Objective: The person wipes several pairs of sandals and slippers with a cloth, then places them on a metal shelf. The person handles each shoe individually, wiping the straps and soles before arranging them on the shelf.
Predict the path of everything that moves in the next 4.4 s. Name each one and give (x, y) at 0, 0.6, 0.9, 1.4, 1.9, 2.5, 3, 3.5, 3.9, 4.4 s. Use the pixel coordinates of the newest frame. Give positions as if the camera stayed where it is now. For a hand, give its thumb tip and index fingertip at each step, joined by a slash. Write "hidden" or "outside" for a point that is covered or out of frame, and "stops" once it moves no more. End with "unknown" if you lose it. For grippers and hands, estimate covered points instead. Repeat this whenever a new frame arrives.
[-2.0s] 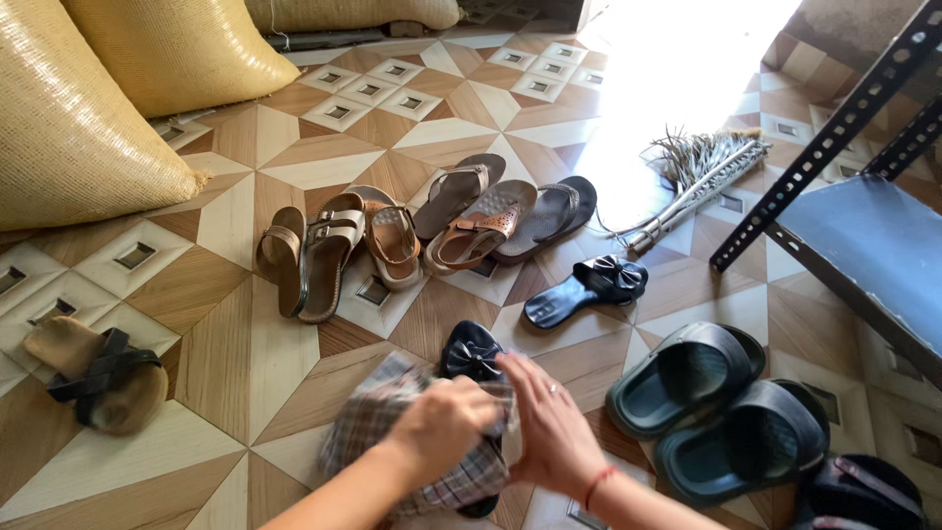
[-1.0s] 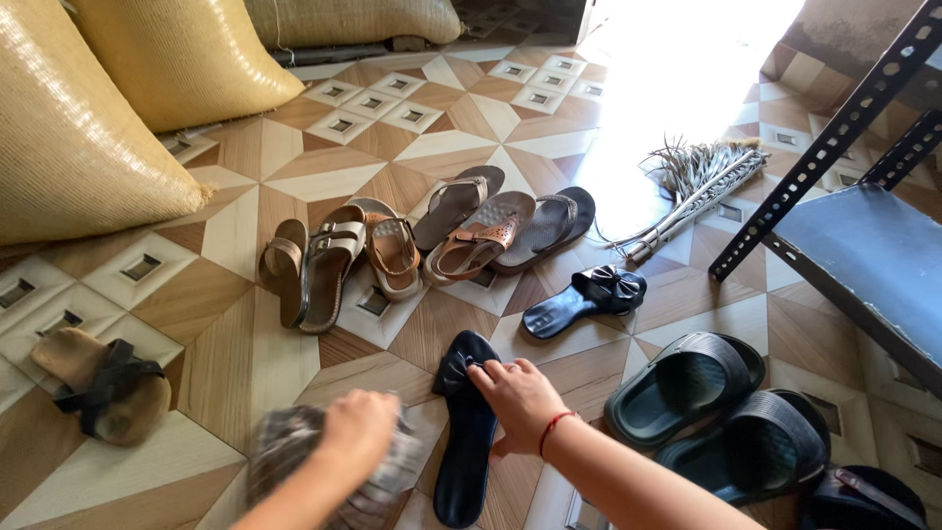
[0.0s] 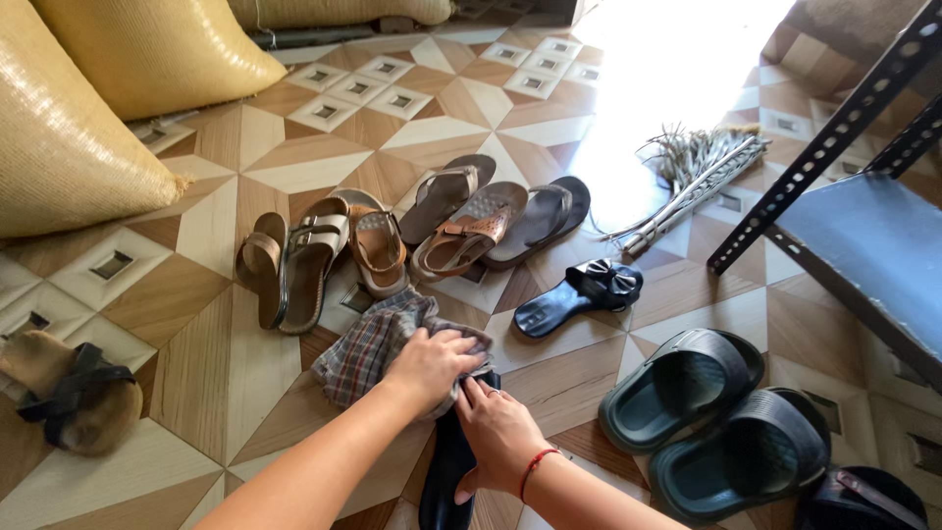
plaid cloth: (390, 350) (334, 409) (299, 471) (299, 461) stops
black slipper with bow: (449, 456) (447, 431) (445, 428) (455, 422) (458, 430) (487, 391) (569, 356) (616, 330) stops
left hand: (460, 369)/(476, 357) (394, 392)/(425, 375) (338, 417)/(348, 407) (408, 419)/(388, 391) (440, 459)/(425, 418) (467, 492)/(440, 426) (545, 427)/(519, 374) (588, 384)/(573, 345) (593, 376)/(580, 340) (594, 386)/(577, 324)
right hand: (462, 503)/(465, 398) (470, 525)/(450, 395) (470, 517)/(448, 396) (478, 426)/(476, 367) (490, 431)/(485, 379) (517, 383)/(541, 350) (605, 358)/(637, 335) (648, 333)/(685, 317) (647, 330)/(692, 304) (638, 338)/(687, 295)

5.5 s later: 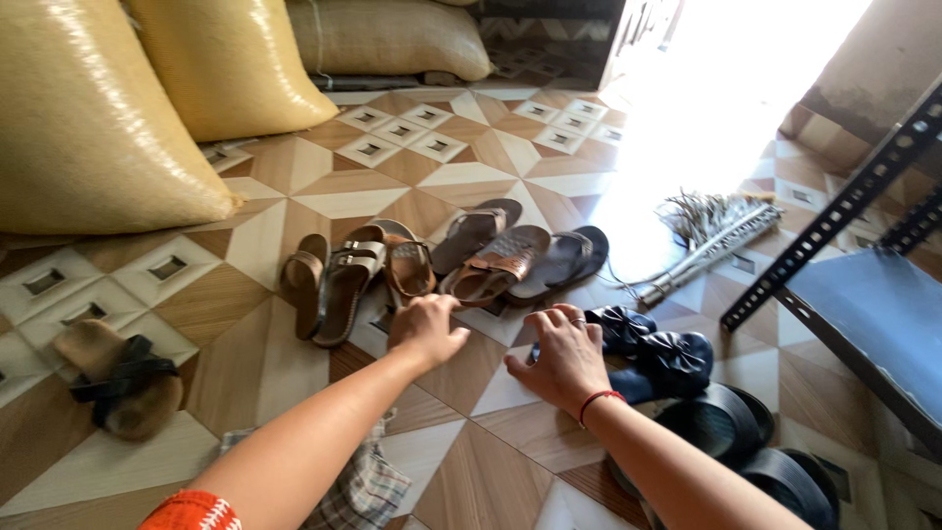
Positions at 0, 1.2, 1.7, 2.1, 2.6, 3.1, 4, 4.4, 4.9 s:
plaid cloth: (353, 483) (353, 483) (353, 483) (353, 483) (353, 483) (353, 483) (330, 449) (349, 424) (313, 449)
white double-buckle sandal: (350, 283) (360, 258) (369, 273) (387, 290) (430, 409) (448, 440) (452, 423) stops
left hand: (466, 331)/(453, 305) (377, 267)/(359, 244) (363, 246)/(359, 227) (403, 274)/(398, 251) (507, 421)/(455, 372) (438, 455)/(444, 412) (371, 406)/(366, 362) (395, 438)/(426, 390) (369, 424)/(384, 393)
right hand: (509, 363)/(529, 321) (465, 336)/(469, 321) (472, 341)/(478, 321) (477, 349)/(485, 324) (523, 383)/(522, 380) (500, 428)/(502, 413) (465, 400)/(452, 406) stops

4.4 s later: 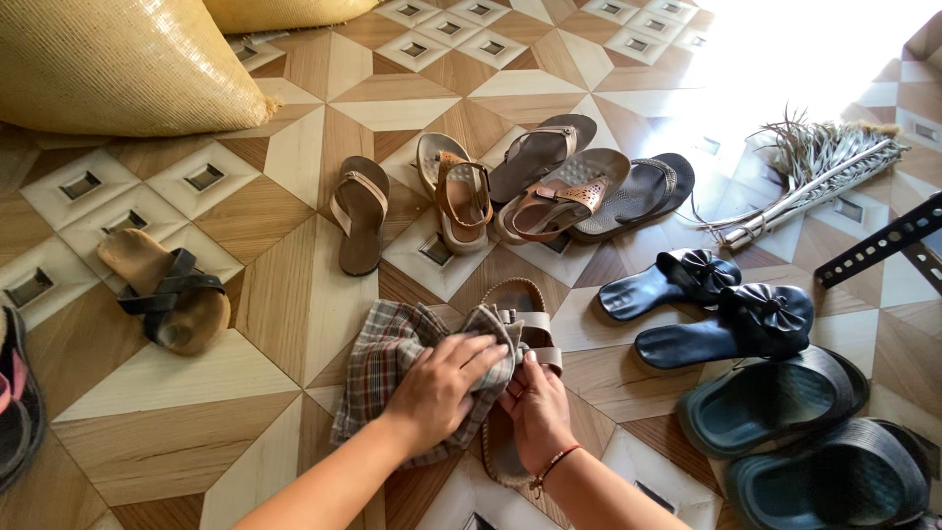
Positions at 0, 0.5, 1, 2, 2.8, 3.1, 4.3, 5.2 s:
plaid cloth: (419, 375) (382, 399) (426, 374) (373, 424) (506, 321) (507, 322) (499, 289) (417, 341)
white double-buckle sandal: (520, 377) (519, 378) (524, 384) (523, 380) (522, 422) (521, 417) (536, 395) (523, 381)
left hand: (465, 393)/(503, 348) (439, 376)/(456, 346) (481, 371)/(500, 314) (414, 379)/(432, 343) (565, 400)/(576, 387) (541, 394)/(556, 376) (537, 350)/(557, 347) (444, 324)/(459, 305)
right hand: (530, 356)/(522, 361) (538, 358)/(523, 364) (536, 358)/(527, 365) (549, 344)/(522, 342) (518, 396)/(511, 390) (518, 386)/(516, 371) (512, 377)/(513, 402) (520, 380)/(503, 376)

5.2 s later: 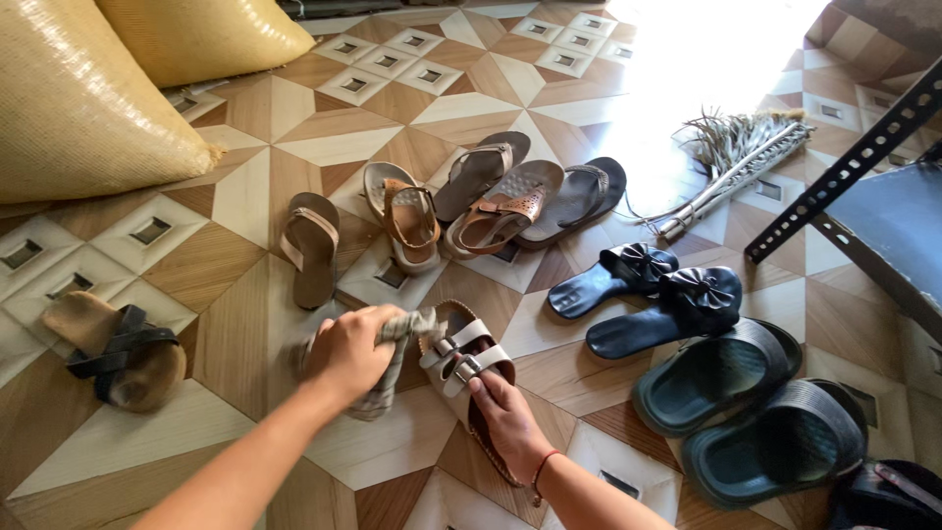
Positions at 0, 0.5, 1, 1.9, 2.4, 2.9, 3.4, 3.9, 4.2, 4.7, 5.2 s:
plaid cloth: (361, 358) (395, 369) (306, 394) (370, 375) (303, 408) (250, 421) (252, 422) (241, 425) (241, 425) (221, 383) (221, 383)
white double-buckle sandal: (477, 383) (482, 381) (479, 386) (480, 382) (479, 386) (486, 382) (493, 376) (496, 381) stops
left hand: (390, 337)/(403, 316) (450, 412)/(474, 371) (348, 414)/(378, 390) (411, 408)/(434, 371) (340, 427)/(370, 399) (290, 441)/(312, 389) (303, 457)/(317, 394) (292, 460)/(310, 394) (296, 466)/(309, 397) (345, 391)/(328, 335) (423, 296)/(417, 259)
right hand: (473, 382)/(458, 381) (476, 390)/(461, 387) (488, 381)/(460, 379) (482, 378)/(464, 389) (500, 363)/(481, 356) (536, 362)/(493, 358) (535, 380)/(506, 346) (540, 404)/(520, 364) (526, 398)/(488, 373) (482, 329)/(441, 328) (513, 232)/(481, 250)

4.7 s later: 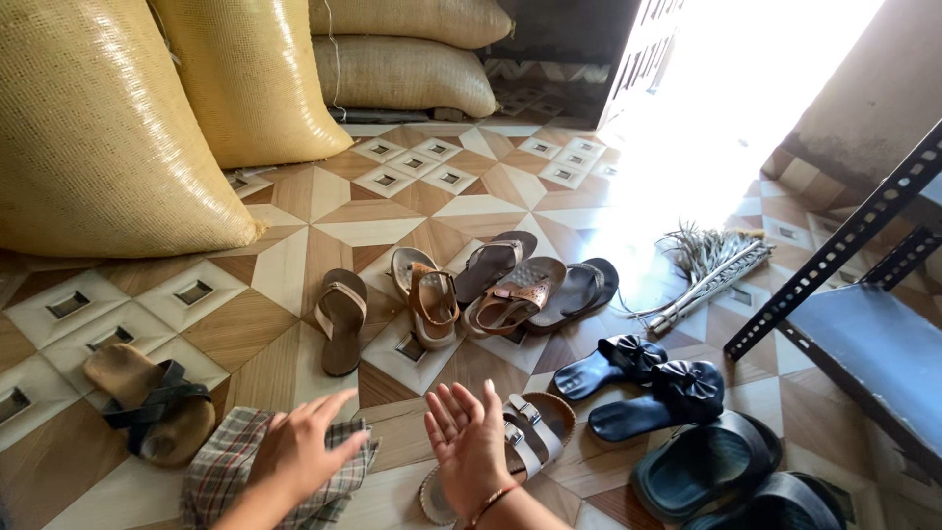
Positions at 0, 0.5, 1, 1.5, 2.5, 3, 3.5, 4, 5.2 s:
tan slingback sandal: (427, 297) (427, 297) (419, 271) (418, 274) (380, 297) stops
tan slingback sandal: (515, 296) (515, 296) (515, 296) (515, 296) (516, 279) (511, 280) (442, 239) (397, 257) (391, 243)
left hand: (365, 438)/(352, 385) (440, 353)/(435, 321) (435, 332)/(449, 304) (413, 321)/(433, 301) (468, 332)/(482, 302) (468, 309)/(468, 303) (426, 301)/(403, 280) (389, 310)/(367, 280) (449, 270)/(439, 228)
right hand: (491, 385)/(453, 384) (520, 301)/(491, 316) (505, 314)/(501, 308) (502, 307)/(515, 306) (530, 306)/(519, 308) (530, 306)/(520, 306) (515, 296)/(505, 293) (510, 301)/(497, 299) (517, 318)/(524, 290)

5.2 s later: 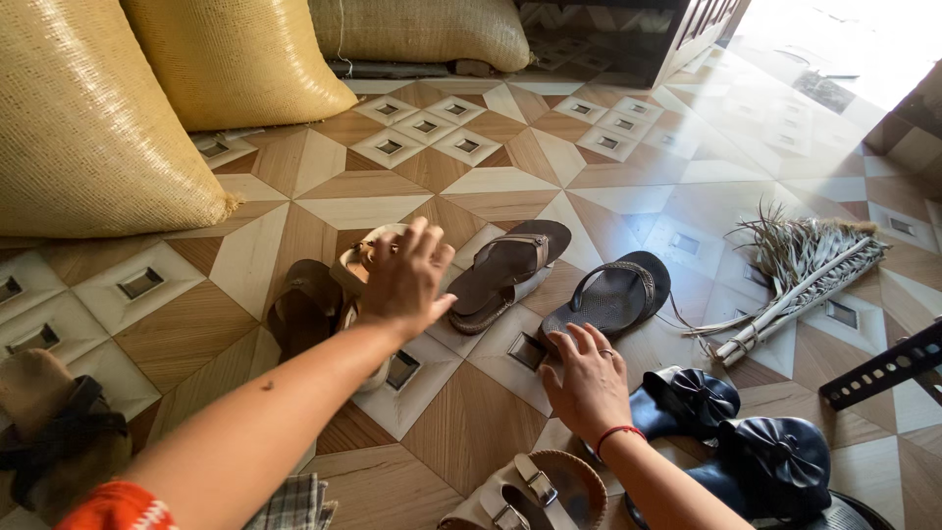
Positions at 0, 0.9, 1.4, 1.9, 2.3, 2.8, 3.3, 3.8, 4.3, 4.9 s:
brown flip-flop: (508, 266) (507, 265) (491, 321) (469, 359) (478, 375) stops
white double-buckle sandal: (489, 311) (489, 311) (489, 311) (489, 311) (499, 274) (490, 279) (497, 272) (514, 308) (440, 466) outside
left hand: (454, 300)/(441, 244) (488, 317)/(451, 282) (447, 382)/(427, 339) (415, 423)/(394, 374) (480, 312)/(449, 295) (483, 321)/(450, 288) (486, 324)/(455, 289) (492, 390)/(444, 332) outside/(358, 497) outside
right hand: (543, 368)/(554, 330) (570, 377)/(552, 343) (573, 377)/(549, 346) (586, 376)/(556, 351) (582, 377)/(553, 352) (588, 382)/(553, 355) (590, 391)/(560, 355) (545, 369)/(527, 344) (479, 471)/(454, 452) outside/(391, 513)

